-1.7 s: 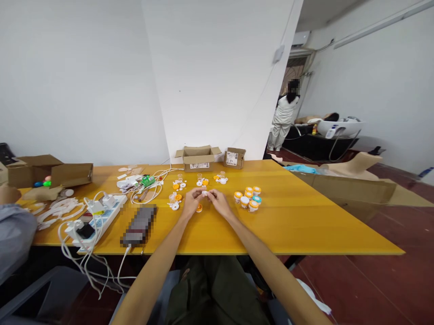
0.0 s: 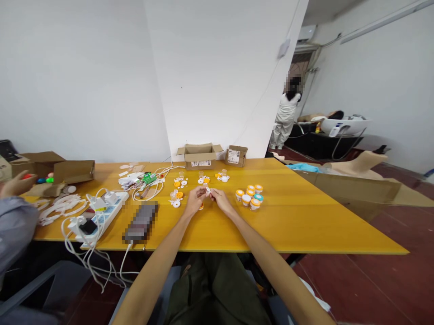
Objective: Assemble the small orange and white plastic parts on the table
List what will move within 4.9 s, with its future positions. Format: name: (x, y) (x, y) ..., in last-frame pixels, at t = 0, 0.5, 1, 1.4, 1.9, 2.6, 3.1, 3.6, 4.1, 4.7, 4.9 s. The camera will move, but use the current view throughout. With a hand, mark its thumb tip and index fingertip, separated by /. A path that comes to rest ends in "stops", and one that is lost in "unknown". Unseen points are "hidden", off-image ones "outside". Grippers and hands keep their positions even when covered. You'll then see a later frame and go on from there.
left hand: (210, 195)/(208, 191) (210, 195)/(210, 192) (211, 195)/(209, 195) (210, 193)/(212, 196) (199, 195)/(201, 192) (207, 190)/(207, 190) stops

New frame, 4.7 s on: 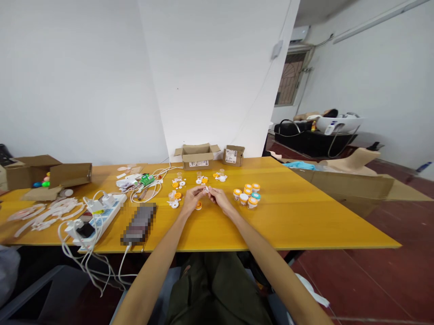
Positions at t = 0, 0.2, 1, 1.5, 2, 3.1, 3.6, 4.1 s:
left hand: (208, 192)/(207, 188) (206, 192)/(207, 188) (195, 193)/(197, 190) (195, 194)/(196, 192) (194, 192)/(197, 191) (205, 197)/(207, 190) stops
right hand: (206, 185)/(208, 198) (205, 185)/(208, 199) (206, 197)/(205, 198) (200, 200)/(197, 197) (195, 211)/(194, 205) (201, 193)/(203, 192) stops

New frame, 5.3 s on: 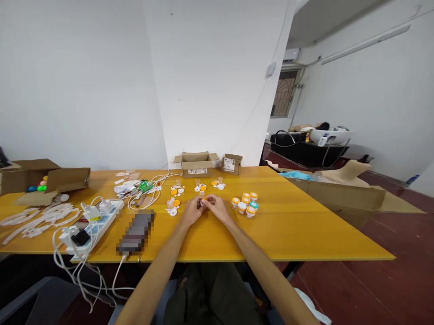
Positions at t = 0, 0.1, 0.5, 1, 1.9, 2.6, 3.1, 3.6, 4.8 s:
small white plastic disc: (202, 201) (201, 202) (202, 202) (201, 202) (201, 201) (191, 194) (201, 200) stops
left hand: (206, 205)/(206, 201) (206, 205)/(206, 202) (206, 205)/(206, 202) (206, 205)/(206, 202) (203, 204)/(201, 199) (194, 197)/(192, 192) (205, 202)/(203, 198) (204, 205)/(206, 200) (203, 206)/(205, 200)
right hand: (200, 201)/(202, 202) (199, 201)/(202, 202) (200, 201)/(203, 202) (199, 201)/(203, 202) (204, 196)/(203, 198) (198, 212)/(198, 210) (203, 201)/(202, 202) stops

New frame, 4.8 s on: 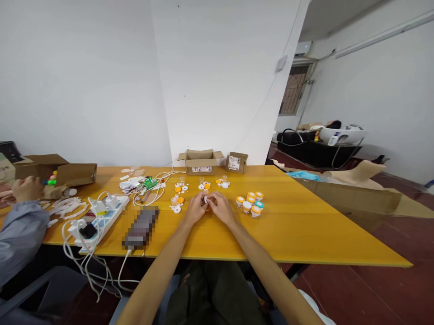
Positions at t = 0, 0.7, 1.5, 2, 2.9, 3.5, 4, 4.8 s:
small white plastic disc: (206, 200) (206, 200) (207, 200) (206, 199) (207, 199) (204, 196) (197, 194) (204, 200)
round orange plastic cap: (208, 207) (208, 207) (208, 207) (208, 207) (208, 207) (208, 207) (210, 206) (212, 199)
left hand: (207, 203)/(209, 198) (206, 205)/(210, 200) (206, 205)/(210, 200) (208, 204)/(209, 198) (206, 205)/(212, 200) (206, 200)/(206, 194) (199, 197)/(197, 192) (207, 205)/(206, 200)
right hand: (207, 200)/(205, 201) (207, 200)/(205, 202) (207, 198)/(205, 202) (207, 198)/(206, 201) (207, 199)/(206, 202) (207, 197)/(208, 199) (207, 210)/(205, 207) (210, 200)/(208, 201)

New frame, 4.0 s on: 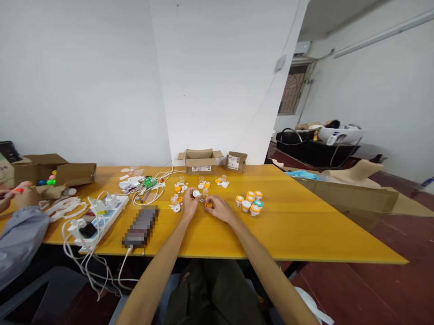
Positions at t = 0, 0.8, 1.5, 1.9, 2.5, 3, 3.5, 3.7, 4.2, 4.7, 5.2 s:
small white plastic disc: (196, 193) (204, 200) (206, 203) stops
left hand: (198, 197)/(196, 191) (207, 205)/(205, 199) (209, 208)/(208, 202) stops
right hand: (207, 209)/(205, 206) (210, 199)/(208, 200) (209, 204)/(206, 206) stops

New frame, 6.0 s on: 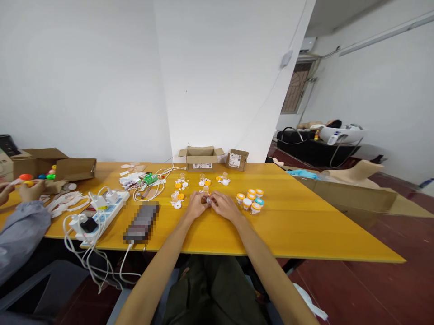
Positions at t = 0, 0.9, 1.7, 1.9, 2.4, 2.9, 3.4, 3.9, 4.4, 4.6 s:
right hand: (210, 200)/(207, 202) (218, 198)/(214, 200) (216, 196)/(211, 196) (219, 197)/(211, 196) (218, 196)/(212, 197) (215, 198)/(210, 194) (213, 202)/(209, 203) stops

